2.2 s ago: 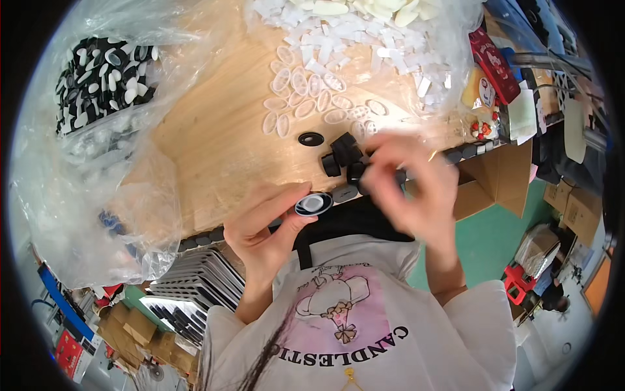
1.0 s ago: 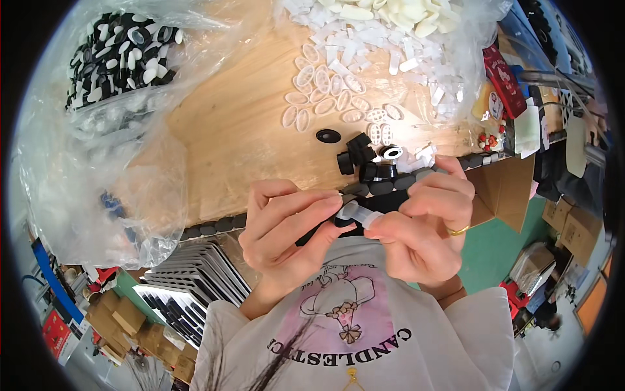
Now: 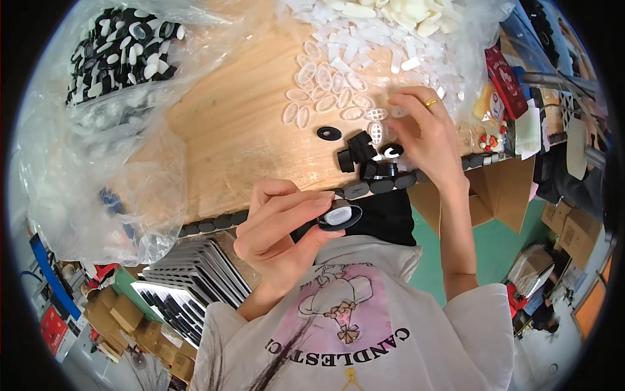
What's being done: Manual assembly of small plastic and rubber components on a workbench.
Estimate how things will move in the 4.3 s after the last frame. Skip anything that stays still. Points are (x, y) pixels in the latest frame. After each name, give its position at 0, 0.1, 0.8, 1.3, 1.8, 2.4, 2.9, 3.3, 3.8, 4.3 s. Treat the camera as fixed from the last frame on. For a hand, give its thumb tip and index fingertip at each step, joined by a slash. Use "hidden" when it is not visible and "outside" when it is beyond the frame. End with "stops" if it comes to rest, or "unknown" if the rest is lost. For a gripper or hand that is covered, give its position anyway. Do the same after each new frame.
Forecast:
black oval cap with white sponge tip: (340, 216) (341, 213) (365, 171) (354, 211) (349, 231) (341, 214) hidden hidden hidden hidden
white tapered sponge tip: hidden hidden hidden hidden hidden hidden hidden (392, 65) (381, 99) (381, 88)
clear oval perforated insert: hidden hidden (367, 170) (361, 218) hidden hidden hidden hidden hidden hidden
left hand: (339, 229)/(327, 199) (339, 228)/(327, 195) (351, 182)/(348, 159) (347, 220)/(350, 210) (331, 227)/(340, 240) (314, 214)/(324, 213) (142, 56)/(140, 39) (321, 144)/(321, 120) (371, 102)/(374, 83) (372, 94)/(376, 79)
right hand: (398, 119)/(397, 101) (401, 118)/(401, 100) (388, 178)/(378, 172) (355, 236)/(365, 199) (350, 247)/(370, 220) (339, 232)/(351, 208) outside (431, 85)/(432, 64) (401, 113)/(403, 94) (409, 98)/(427, 74)

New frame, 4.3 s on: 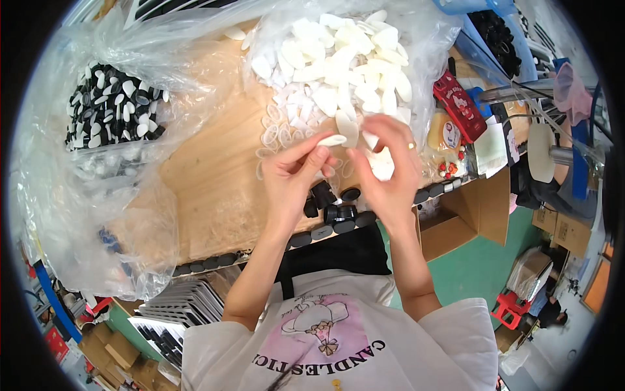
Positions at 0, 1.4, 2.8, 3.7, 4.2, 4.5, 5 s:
black oval plastic cap: hidden (296, 230) (338, 217) (337, 257) (335, 271) (330, 272) (328, 268)
white tapered sponge tip: (332, 141) (311, 236) (339, 217) (340, 258) (322, 257) (318, 257) (315, 254)
white tapered sponge tip: (381, 163) (319, 167) stops
left hand: (324, 148)/(329, 133) (293, 239)/(286, 213) (315, 228)/(306, 217) (325, 250)/(323, 244) (308, 245)/(310, 235) (319, 248)/(308, 241) (300, 240)/(304, 228)
right hand: (356, 147)/(368, 125) (317, 238)/(324, 234) (338, 230)/(360, 196) (333, 272)/(391, 246) (334, 289)/(382, 263) (330, 293)/(370, 260) (331, 284)/(361, 246)

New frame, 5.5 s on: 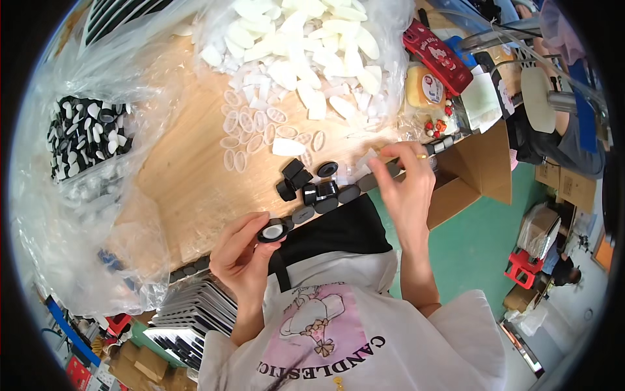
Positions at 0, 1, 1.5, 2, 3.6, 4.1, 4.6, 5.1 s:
black oval plastic cap: (272, 232) (315, 247) (316, 240) (296, 219) (312, 269) hidden hidden hidden
white tapered sponge tip: (272, 232) hidden hidden (296, 219) (313, 257) hidden hidden hidden
small white mesh strip: (369, 158) (316, 249) (318, 240) (296, 219) hidden hidden hidden hidden
left hand: (283, 240)/(264, 215) (318, 258)/(302, 229) (323, 258)/(306, 230) (303, 234)/(285, 206) (302, 267)/(300, 267) (104, 149)/(79, 137) (228, 134)/(229, 116) (222, 160)/(223, 146)
right hand: (370, 167)/(379, 158) (320, 264)/(324, 250) (327, 255)/(322, 238) (343, 165)/(339, 161) (309, 238)/(307, 185) outside (523, 344)/(462, 336) (352, 119)/(360, 103)

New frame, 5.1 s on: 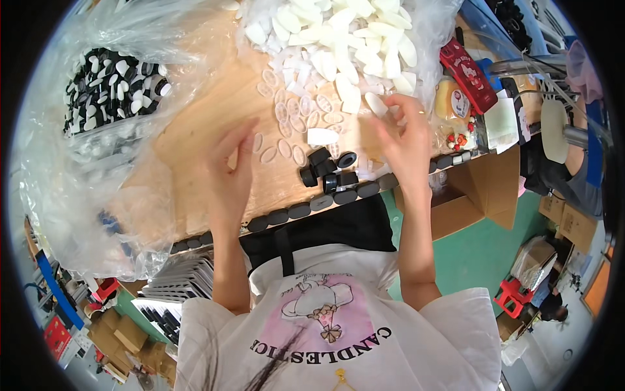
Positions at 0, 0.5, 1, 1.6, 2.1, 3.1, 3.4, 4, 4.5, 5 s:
black oval plastic cap: (309, 176) (309, 176) (309, 176) (305, 214) (330, 211) (327, 233) (324, 243) (345, 236) (344, 225) (308, 199)
white tapered sponge tip: (377, 105) (361, 167) (367, 163) (317, 216) (342, 205) (330, 232) (319, 233) (335, 234) (334, 215) (304, 199)
left hand: (251, 135)/(254, 122) (349, 167)/(351, 146) (308, 176)/(303, 156) (312, 220)/(294, 201) (318, 222)/(318, 202) (310, 219)/(309, 213) (308, 216)/(306, 210) (315, 224)/(321, 213) (314, 217)/(320, 202) (303, 205)/(298, 186)
right hand: (381, 119)/(391, 105) (364, 172)/(371, 163) (368, 172)/(376, 162) (324, 225)/(333, 217) (337, 215)/(345, 207) (329, 248)/(364, 221) (330, 258)/(359, 235) (342, 252)/(383, 226) (342, 242)/(352, 213) (409, 124)/(413, 115)

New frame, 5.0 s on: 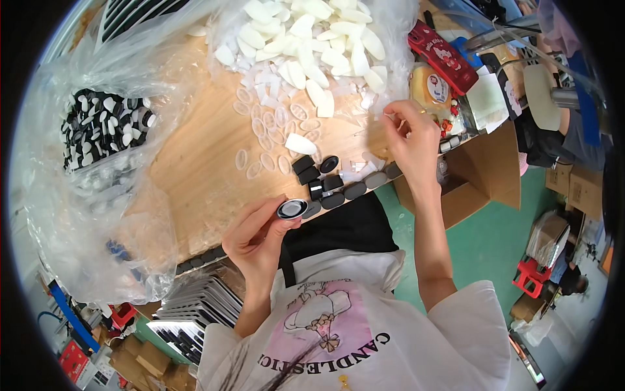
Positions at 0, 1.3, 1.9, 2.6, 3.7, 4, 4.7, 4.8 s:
black oval plastic cap: (292, 208) (329, 233) (327, 234) (328, 237) (277, 212) (280, 210) (312, 211) (315, 214)
small white mesh strip: hidden (337, 236) (329, 239) (328, 239) (277, 212) (279, 210) hidden hidden
left hand: (289, 215)/(282, 197) (327, 242)/(316, 221) (322, 244)/(313, 224) (324, 248)/(314, 228) (280, 224)/(266, 205) (278, 221)/(264, 202) (299, 226)/(286, 203) (306, 229)/(295, 203)
right hand: (388, 118)/(391, 107) (354, 245)/(346, 240) (340, 244)/(336, 243) (339, 254)/(333, 241) (339, 151)/(333, 141) (330, 142)/(319, 132) (337, 212)/(323, 210) (337, 217)/(323, 215)

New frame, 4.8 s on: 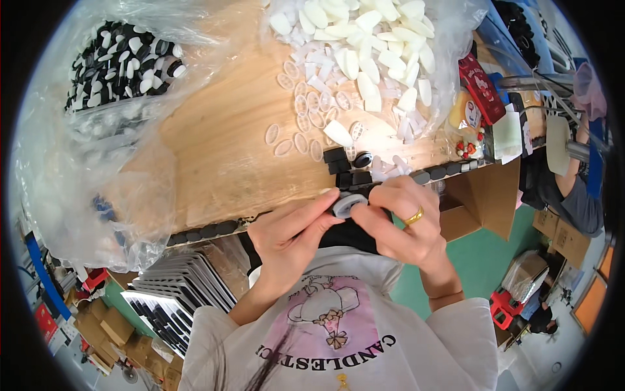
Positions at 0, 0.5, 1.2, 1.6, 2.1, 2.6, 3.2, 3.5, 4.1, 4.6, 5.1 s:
black oval plastic cap: (347, 205) (345, 239) (126, 110) hidden hidden hidden hidden hidden hidden hidden hidden
black oval plastic cap: hidden (335, 155) (335, 155) (335, 155) (335, 155) (339, 157) (326, 176) (330, 201) (336, 204) (345, 198) (339, 238)
white tapered sponge tip: hidden (344, 211) (118, 93) hidden hidden hidden hidden hidden hidden hidden hidden
white tapered sponge tip: (407, 100) (407, 100) (407, 100) (412, 98) (356, 185) (372, 187) (370, 198) (356, 209) (357, 205) (346, 199) (326, 226)
clear oval perforated insert: (350, 204) (347, 251) hidden hidden hidden hidden hidden hidden hidden hidden hidden
left hand: (332, 219)/(329, 190) (333, 237)/(339, 226) (131, 121)/(125, 101) (238, 114)/(236, 84) (345, 190)/(351, 164) (334, 178)/(332, 160) (320, 187)/(316, 157) (328, 225)/(319, 182) (325, 214)/(320, 186) (321, 199)/(312, 168) (325, 211)/(323, 204)
right hand: (370, 212)/(361, 208) (348, 250)/(364, 216) (387, 154)/(393, 134) (406, 106)/(417, 100) (369, 198)/(383, 178) (379, 192)/(389, 185) (379, 204)/(393, 198) (356, 218)/(371, 217) (358, 211)/(369, 207) (341, 219)/(398, 181) (337, 253)/(409, 222)

